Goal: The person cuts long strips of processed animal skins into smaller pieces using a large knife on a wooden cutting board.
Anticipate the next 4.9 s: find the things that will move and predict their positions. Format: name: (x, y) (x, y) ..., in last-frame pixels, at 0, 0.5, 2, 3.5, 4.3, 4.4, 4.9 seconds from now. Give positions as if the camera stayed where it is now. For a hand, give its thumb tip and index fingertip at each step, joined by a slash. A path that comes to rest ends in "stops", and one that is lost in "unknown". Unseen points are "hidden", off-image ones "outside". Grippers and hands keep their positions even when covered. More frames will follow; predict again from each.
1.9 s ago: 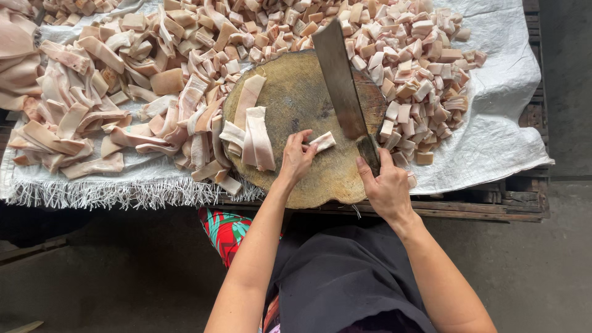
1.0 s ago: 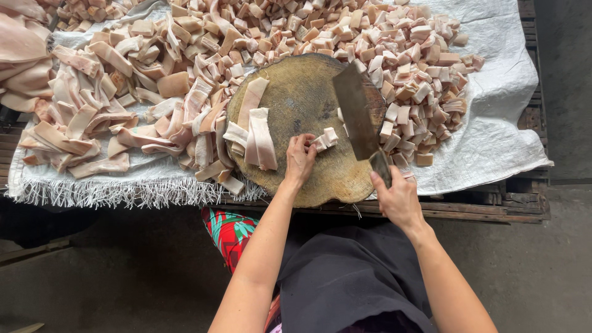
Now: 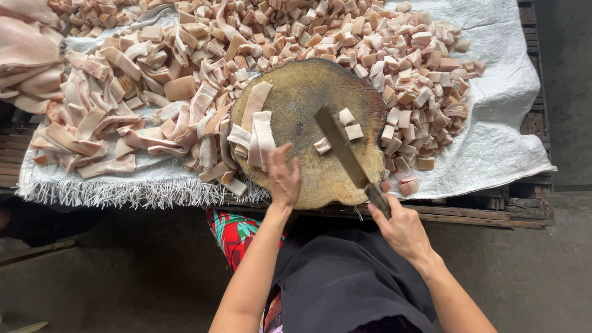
large cleaver: (346, 154) (375, 143) (353, 98) (331, 133) (374, 130) (358, 137) (366, 139)
wide pinkish-white skin strip: (263, 141) (272, 130) (327, 147) (323, 146) hidden hidden hidden
flat white skin strip: (253, 150) (253, 150) (253, 150) (253, 150) (253, 150) (253, 150) (295, 124)
left hand: (298, 157)/(290, 144) (275, 138)/(266, 127) (312, 149)/(309, 147) (319, 144)/(316, 139) (308, 113)/(315, 90) (273, 112)/(273, 98) (294, 139)/(286, 126)
right hand: (372, 207)/(380, 203) (388, 187)/(399, 186) (364, 165)/(374, 164) (350, 173)/(365, 173) (388, 184)/(393, 183) (378, 187)/(383, 191) (381, 183)/(394, 175)

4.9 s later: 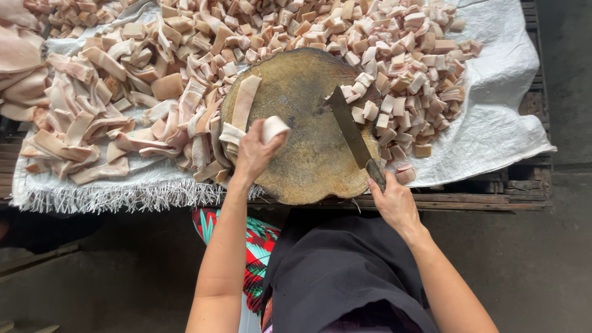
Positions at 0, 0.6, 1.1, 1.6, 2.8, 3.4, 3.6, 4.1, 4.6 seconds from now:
large cleaver: (352, 135) (345, 87) (341, 113) (328, 133) (316, 137) (309, 137) (312, 128) (328, 179) (348, 140)
flat white skin strip: (273, 130) (305, 145) (300, 149) (300, 151) (310, 148) (307, 147) (305, 149) hidden hidden
folded white skin strip: (231, 136) (231, 136) (231, 136) (231, 136) (231, 136) (231, 136) (231, 136) (234, 142) (309, 128)
left hand: (278, 141)/(270, 128) (287, 152)/(282, 146) (286, 152)/(282, 147) (289, 152)/(284, 149) (302, 146)/(300, 142) (302, 146)/(298, 141) (303, 146)/(297, 140) (242, 155)/(239, 133) (302, 146)/(299, 125)
right hand: (370, 180)/(383, 170) (363, 160)/(373, 159) (360, 165)/(369, 170) (350, 175)/(360, 177) (335, 179)/(350, 175) (327, 179)/(343, 176) (337, 175)/(347, 181) (361, 215)/(372, 209) (368, 185)/(382, 184)

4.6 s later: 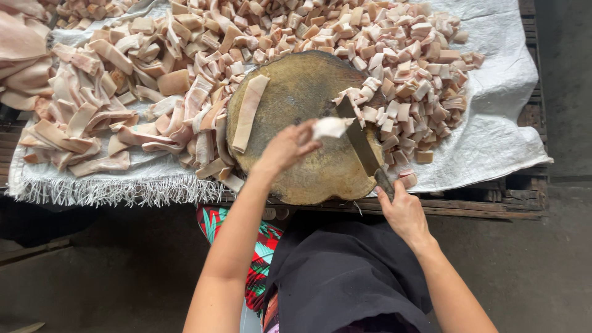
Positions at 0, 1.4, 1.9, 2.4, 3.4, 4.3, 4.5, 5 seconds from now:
large cleaver: (361, 143) (338, 105) (359, 89) (335, 125) (319, 136) (352, 170) (361, 122) (368, 116)
folded white skin strip: (329, 128) (318, 155) (318, 155) (320, 153) (319, 153) hidden hidden hidden
long beige skin strip: (248, 111) (248, 111) (248, 111) (248, 111) (248, 111) (258, 99) (259, 95) (318, 93)
bunch of diced skin pieces: hidden hidden hidden (352, 116) (352, 116) (347, 125) (357, 98) (377, 76)
left hand: (316, 147)/(313, 126) (298, 160)/(296, 154) (304, 156)/(301, 153) (309, 155)/(307, 150) (302, 149)/(302, 142) (254, 132)/(239, 114) (250, 132)/(240, 117) (295, 126)/(303, 120)
right hand: (378, 189)/(392, 189) (356, 173)/(367, 175) (372, 163)/(380, 163) (356, 175)/(367, 180) (343, 187)/(356, 187) (387, 203)/(401, 197) (395, 159)/(410, 158) (382, 164)/(395, 160)

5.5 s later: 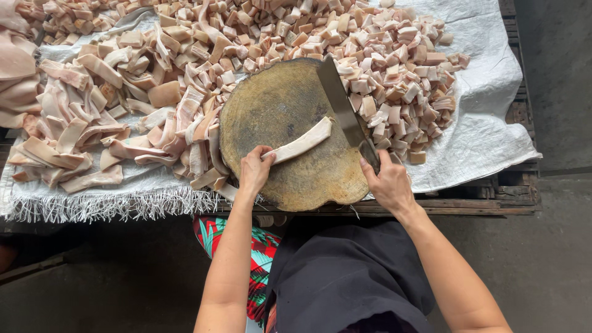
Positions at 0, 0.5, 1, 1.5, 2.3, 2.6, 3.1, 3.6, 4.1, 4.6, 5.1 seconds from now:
large cleaver: (344, 109) (327, 125) (328, 125) (335, 82) (322, 128) (335, 84) (320, 116) (310, 131) (325, 136) (346, 109) (384, 51)
long beige skin strip: (300, 144) (293, 147) (307, 147) (309, 147) (312, 151) (314, 149) (313, 149) (314, 147) (316, 139) hidden hidden
bunch of diced skin pieces: (351, 82) (351, 82) (351, 82) (351, 82) (351, 82) (351, 82) (351, 82) (351, 82) (351, 82) (364, 72) outside
left hand: (272, 154)/(269, 150) (269, 155)/(266, 149) (285, 155)/(283, 150) (292, 154)/(289, 150) (300, 152)/(297, 150) (305, 150)/(302, 146) (305, 150)/(304, 147) (304, 151)/(303, 149) (297, 147)/(288, 126) (339, 114)/(317, 94) (356, 51)/(343, 31)
right hand: (362, 161)/(372, 158) (350, 164)/(361, 165) (342, 164)/(356, 160) (353, 153)/(363, 153) (341, 170)/(354, 173) (356, 153)/(364, 155) (343, 164)/(354, 169) (331, 173)/(345, 171) (355, 179)/(365, 180) (377, 145)/(390, 141) (395, 86)/(410, 84)

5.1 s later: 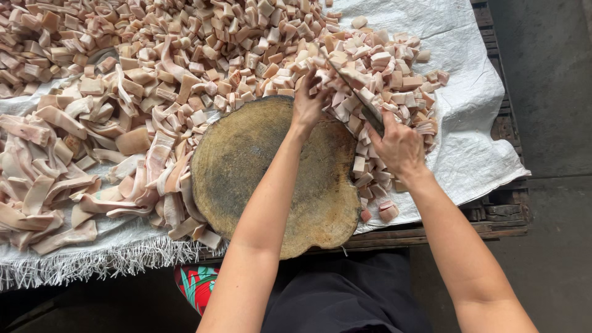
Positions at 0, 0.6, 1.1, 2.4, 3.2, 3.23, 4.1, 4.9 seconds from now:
large cleaver: (353, 91) (321, 162) (318, 169) (320, 166) (348, 168) (347, 169) (323, 149) (318, 128)
wrinkled pink skin strip: hidden hidden hidden (228, 167) (308, 192) (308, 191) (298, 194) (300, 192)
forked white skin strip: hidden hidden hidden (215, 167) (208, 195) stops
salmon-pink skin strip: hidden hidden hidden (228, 219) (213, 243) stops
left hand: (326, 90)/(311, 69) (200, 173)/(195, 166) (198, 193)/(176, 162) (241, 175)/(231, 159) (291, 183)/(284, 174) (289, 185)/(282, 177) (280, 189)/(277, 184) (286, 186)/(283, 182)
right hand: (369, 127)/(384, 122) (347, 209)/(357, 204) (336, 214)/(350, 206) (336, 213)/(352, 205) (358, 217)/(368, 218) (357, 217)/(367, 216) (347, 208)/(357, 207) (340, 210)/(349, 206)

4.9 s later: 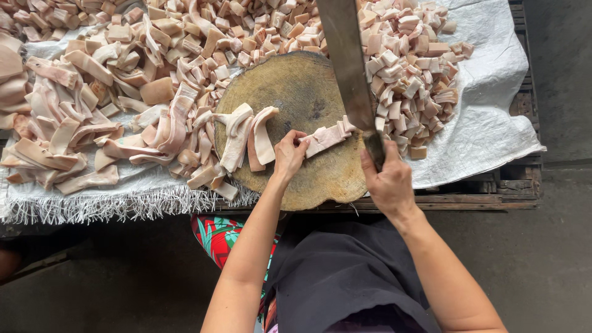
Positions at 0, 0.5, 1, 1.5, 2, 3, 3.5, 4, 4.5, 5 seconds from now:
large cleaver: (350, 69) (345, 84) (334, 114) (316, 128) (329, 129) (351, 124) (328, 120) (324, 100) (370, 106) (327, 129)
curved cream skin strip: (264, 136) (264, 136) (264, 136) (264, 136) (264, 136) (317, 141) (315, 142) (315, 143) (316, 146) (310, 149)
left hand: (307, 140)/(304, 137) (307, 140)/(304, 135) (309, 138)/(306, 134) (309, 141)/(303, 131) (252, 134)/(246, 125) (305, 159)/(292, 151) (295, 148)/(292, 145) stops
right hand: (364, 153)/(372, 152) (362, 152)/(373, 147) (354, 163)/(364, 161) (337, 175)/(351, 170) (356, 184)/(364, 180) (364, 170)/(376, 170) (344, 164)/(360, 160) (344, 162)/(354, 164) (374, 158)/(376, 170) (348, 174)/(359, 173)

